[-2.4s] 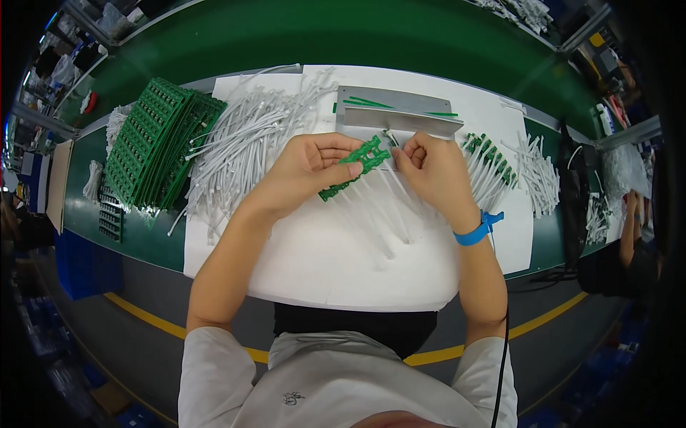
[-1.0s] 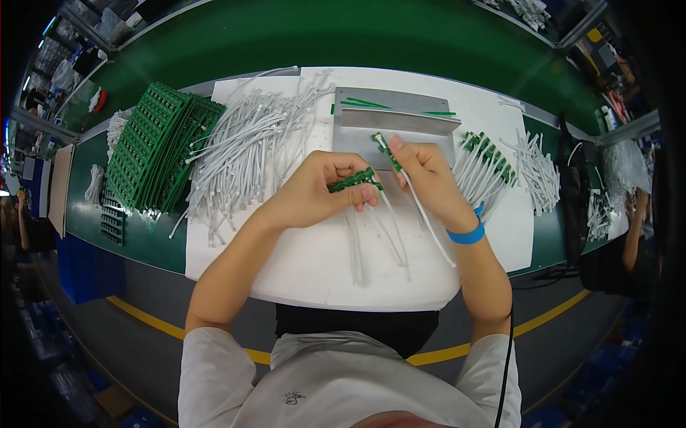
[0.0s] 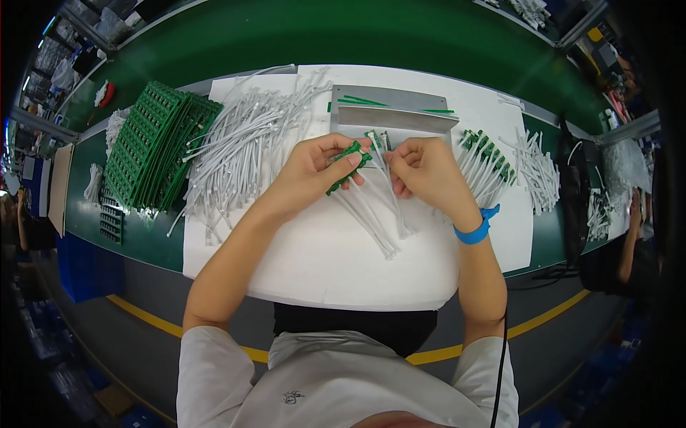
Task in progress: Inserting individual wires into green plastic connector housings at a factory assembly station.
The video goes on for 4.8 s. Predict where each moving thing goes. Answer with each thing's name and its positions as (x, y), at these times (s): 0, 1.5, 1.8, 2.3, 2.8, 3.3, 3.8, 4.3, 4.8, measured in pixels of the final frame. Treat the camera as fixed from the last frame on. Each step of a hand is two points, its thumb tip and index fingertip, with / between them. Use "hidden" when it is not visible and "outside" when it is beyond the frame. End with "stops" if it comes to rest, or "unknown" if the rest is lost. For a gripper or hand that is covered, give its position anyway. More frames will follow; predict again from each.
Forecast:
green circuit board strip with white wires: (345, 168) (333, 194) (348, 170) (345, 179) (341, 170) (351, 160) (355, 163) (357, 169) (340, 145)
small green board with white wire: hidden hidden hidden hidden (418, 132) (398, 135) stops
left hand: (358, 155)/(365, 155) (351, 187)/(356, 176) (362, 183)/(363, 167) (360, 198)/(362, 197) (358, 187)/(369, 177) (355, 176)/(364, 151) (358, 178)/(363, 161) (353, 185)/(364, 165) (348, 155)/(350, 141)
right hand: (390, 157)/(395, 169) (385, 152)/(397, 172) (377, 158)/(391, 182) (367, 172)/(386, 199) (410, 134)/(425, 152) (403, 139)/(409, 150) (369, 175)/(386, 194) (371, 174)/(387, 201) (406, 147)/(424, 172)

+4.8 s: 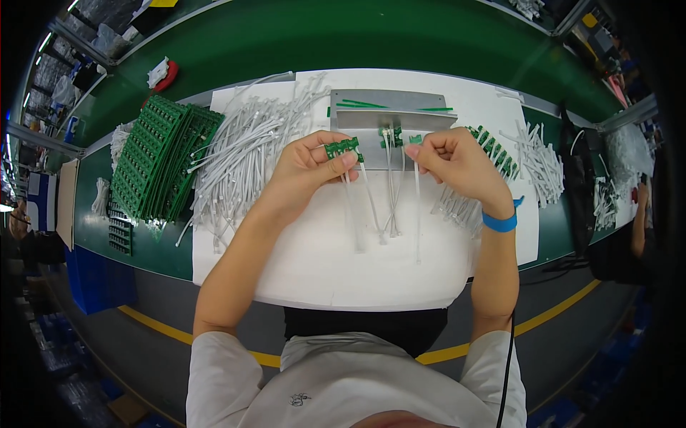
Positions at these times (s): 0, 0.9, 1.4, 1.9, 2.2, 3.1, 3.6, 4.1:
green circuit board strip with white wires: (342, 149) (362, 151) (360, 174) (353, 150) (357, 149) (363, 175) (362, 195) (360, 133)
small green board with white wire: hidden hidden (381, 168) (417, 130) (406, 138) (402, 138) (402, 138) hidden
small green board with white wire: hidden hidden hidden hidden hidden hidden (371, 182) (402, 135)
left hand: (350, 158)/(352, 144) (359, 164)/(359, 144) (361, 192)/(368, 172) (353, 156)/(358, 146) (353, 158)/(358, 144) (362, 192)/(365, 182) (364, 212)/(369, 200) (367, 148)/(365, 127)
right hand: (407, 147)/(427, 171) (387, 153)/(396, 165) (381, 175)/(387, 207) (413, 135)/(432, 152) (411, 137)/(422, 150) (368, 174)/(380, 202) (373, 177)/(386, 215) (406, 139)/(424, 155)

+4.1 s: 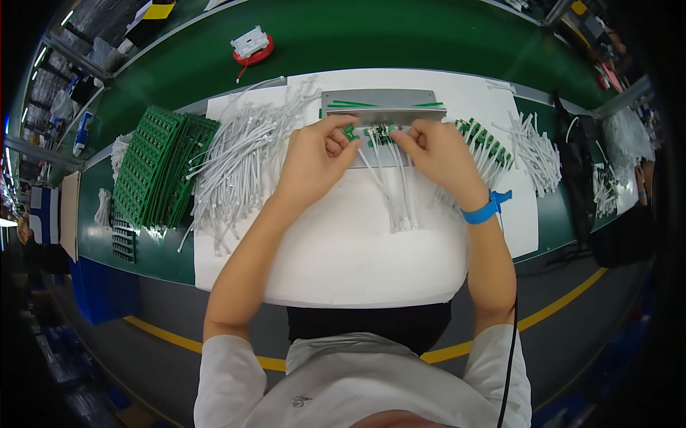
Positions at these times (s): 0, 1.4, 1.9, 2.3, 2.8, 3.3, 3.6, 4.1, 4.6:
green circuit board strip with white wires: (486, 142) (384, 191) (334, 173) (326, 172) (349, 220) (345, 186) (345, 181) (343, 193) (339, 195)
small green board with white wire: hidden hidden hidden hidden hidden hidden hidden (376, 173) (408, 134)
left hand: (358, 147)/(355, 127) (368, 171)/(384, 157) (325, 148)/(354, 141) (346, 155)/(382, 156) (308, 132)/(379, 172) (361, 197)/(367, 198) (362, 189)/(366, 185) (361, 204)/(363, 200) (350, 203)/(366, 164)
right hand: (396, 136)/(415, 151) (382, 189)/(375, 165) (417, 155)/(380, 172) (362, 178)/(363, 167) (378, 175)/(387, 198) (366, 177)/(383, 189) (367, 175)/(387, 186) (377, 161)/(386, 197) (416, 132)/(426, 144)

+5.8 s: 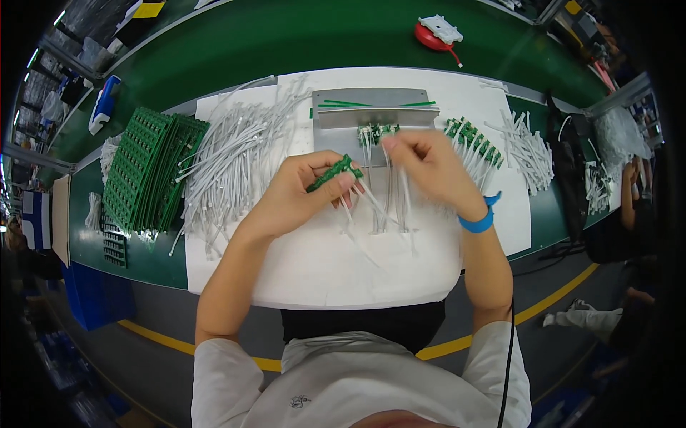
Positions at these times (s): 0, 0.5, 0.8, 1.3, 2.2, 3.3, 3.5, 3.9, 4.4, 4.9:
green circuit board strip with white wires: (334, 173) (339, 169) (345, 173) (342, 182) (349, 163) (346, 176) (343, 174) (340, 164) (354, 159) (357, 176)
small green board with white wire: hidden hidden hidden hidden hidden (364, 166) (371, 151) hidden hidden hidden
left hand: (352, 189)/(359, 175) (351, 186)/(353, 152) (358, 185)/(362, 173) (358, 192)/(358, 193) (351, 176)/(355, 151) (358, 187)/(360, 189) (355, 184)/(357, 184) (353, 174)/(356, 165) (354, 175)/(356, 163) (363, 195)/(361, 194)
right hand: (386, 141)/(403, 167) (404, 121)/(410, 138) (362, 180)/(373, 185) (360, 176)/(379, 194) (383, 138)/(393, 151) (365, 158)/(384, 200) (371, 147)/(388, 189) (421, 102)/(427, 122) (367, 159)/(381, 173) (366, 161)/(379, 198)

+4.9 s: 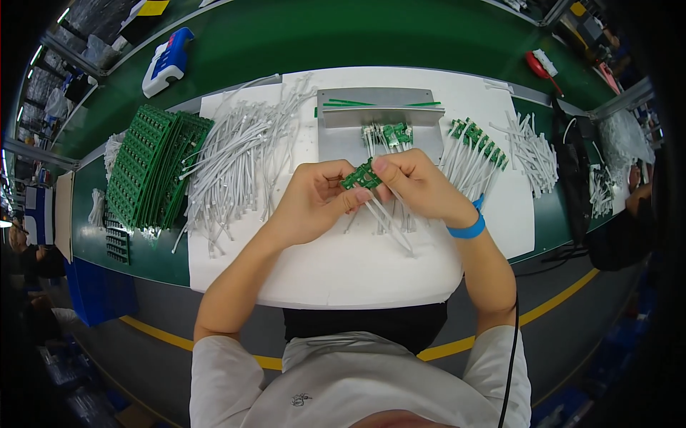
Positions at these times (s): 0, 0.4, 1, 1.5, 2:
green circuit board strip with white wires: (361, 177) (361, 181) (334, 154) (338, 174) (357, 191)
left hand: (367, 195)/(365, 195) (368, 192)/(366, 194) (341, 168)/(345, 161) (348, 179)/(348, 174) (360, 202)/(361, 194)
right hand: (371, 161)/(383, 199) (374, 156)/(389, 205) (378, 128)/(385, 132) (348, 168)/(369, 185) (359, 182)/(361, 200)

